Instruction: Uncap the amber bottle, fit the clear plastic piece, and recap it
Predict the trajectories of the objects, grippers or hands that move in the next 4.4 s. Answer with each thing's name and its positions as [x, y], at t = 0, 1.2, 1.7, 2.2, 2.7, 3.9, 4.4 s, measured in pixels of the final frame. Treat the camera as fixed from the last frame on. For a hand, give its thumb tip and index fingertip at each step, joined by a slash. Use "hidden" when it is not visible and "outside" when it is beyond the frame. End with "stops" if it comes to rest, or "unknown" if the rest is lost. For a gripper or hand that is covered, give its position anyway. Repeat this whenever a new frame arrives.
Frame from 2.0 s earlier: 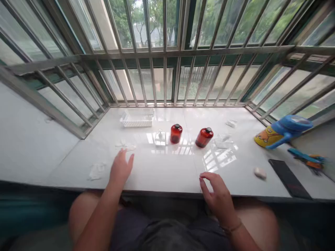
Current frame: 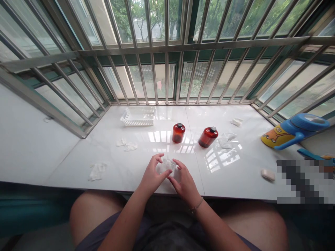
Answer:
crumpled white tissue: [97, 171] [97, 171] [97, 171] [97, 171] [103, 169] [163, 139] [109, 166]
left hand: [169, 170]/[165, 160] [128, 147]/[132, 142] [145, 143]/[147, 137] [159, 146]/[162, 143] [114, 173]/[110, 167] [164, 144]/[166, 139] [113, 171]/[114, 167]

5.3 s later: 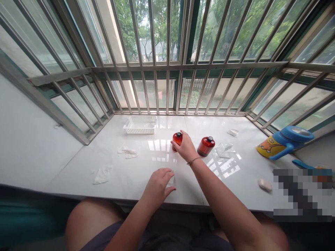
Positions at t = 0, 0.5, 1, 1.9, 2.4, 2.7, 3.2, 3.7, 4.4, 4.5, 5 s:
clear square bottle: [170, 181] [161, 169] [159, 170] [159, 170] [159, 170] [159, 170] [159, 170] [159, 170] [159, 170] [159, 169] [166, 181]
amber bottle: [177, 141] [185, 162] [189, 176] [187, 176] [187, 177] [186, 176] [186, 177] [186, 177] [187, 172] stops
small black bottle cap: [178, 134] [187, 157] [189, 171] [188, 171] [189, 171] [189, 171] [179, 163] [150, 166] [123, 167] stops
left hand: [174, 188]/[175, 176] [167, 173]/[167, 162] [189, 175]/[193, 169] [190, 177]/[188, 171] [188, 178]/[193, 166] [191, 175]/[191, 170] [182, 167]/[181, 159] [127, 171]/[134, 166] [161, 179]/[157, 159] [162, 177]/[158, 158] [168, 195]/[163, 171]
right hand: [173, 141]/[179, 130] [181, 164]/[186, 153] [180, 182]/[187, 167] [180, 183]/[187, 168] [180, 183]/[187, 167] [180, 183]/[187, 168] [179, 182]/[187, 168] [179, 183]/[187, 168] [180, 179]/[188, 164] [182, 179]/[192, 162] [180, 202]/[184, 182]

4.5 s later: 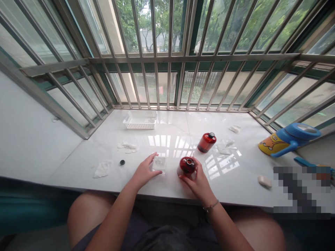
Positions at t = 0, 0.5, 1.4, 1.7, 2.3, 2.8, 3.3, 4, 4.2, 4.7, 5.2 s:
clear square bottle: [159, 165] [165, 177] [208, 185] [212, 183] [202, 182] [184, 182] [187, 183] [190, 183] stops
amber bottle: [187, 167] [187, 167] [187, 167] [187, 167] [166, 172] [159, 180] [165, 183] [166, 185] stops
left hand: [161, 172]/[158, 153] [167, 190]/[163, 166] [178, 162]/[171, 159] [194, 181]/[182, 154] [168, 181]/[165, 159] [161, 191]/[162, 168] [163, 193]/[168, 170] [168, 199]/[170, 174] [170, 200]/[171, 174] stops
right hand: [182, 175]/[192, 158] [179, 197]/[184, 178] [202, 193]/[213, 174] [205, 189]/[218, 174] [197, 190]/[207, 174] [181, 191]/[187, 171] [183, 191]/[187, 172] [191, 189]/[186, 172] [194, 189]/[186, 171] [198, 190]/[186, 172] [198, 190]/[185, 172]

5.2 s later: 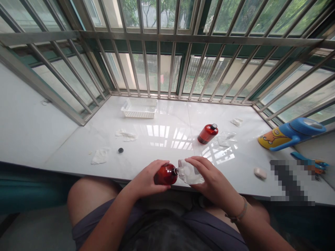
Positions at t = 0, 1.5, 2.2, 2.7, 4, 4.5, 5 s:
right hand: [196, 179]/[185, 161] [198, 179]/[184, 161] [196, 176]/[184, 160] [197, 176]/[185, 160] [199, 173]/[186, 160] stops

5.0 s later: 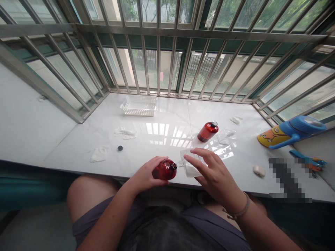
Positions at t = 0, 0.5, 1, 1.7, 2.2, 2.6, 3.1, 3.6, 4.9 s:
right hand: [200, 169]/[185, 157] [200, 167]/[184, 157] [198, 166]/[183, 158] [196, 166]/[181, 159] [196, 165]/[181, 159] [195, 164]/[181, 159] [194, 164]/[180, 159] [193, 165]/[178, 159] [189, 171]/[183, 156]

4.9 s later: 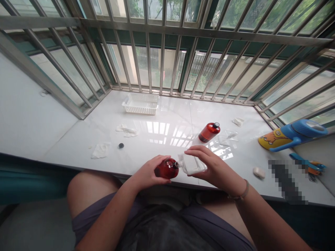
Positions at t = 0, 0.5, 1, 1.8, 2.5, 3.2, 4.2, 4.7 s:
right hand: [191, 170]/[185, 155] [192, 170]/[182, 154] [191, 169]/[180, 154] [191, 170]/[178, 154] [192, 169]/[177, 154] [192, 165]/[177, 155] [193, 159]/[176, 155] [192, 159]/[176, 156]

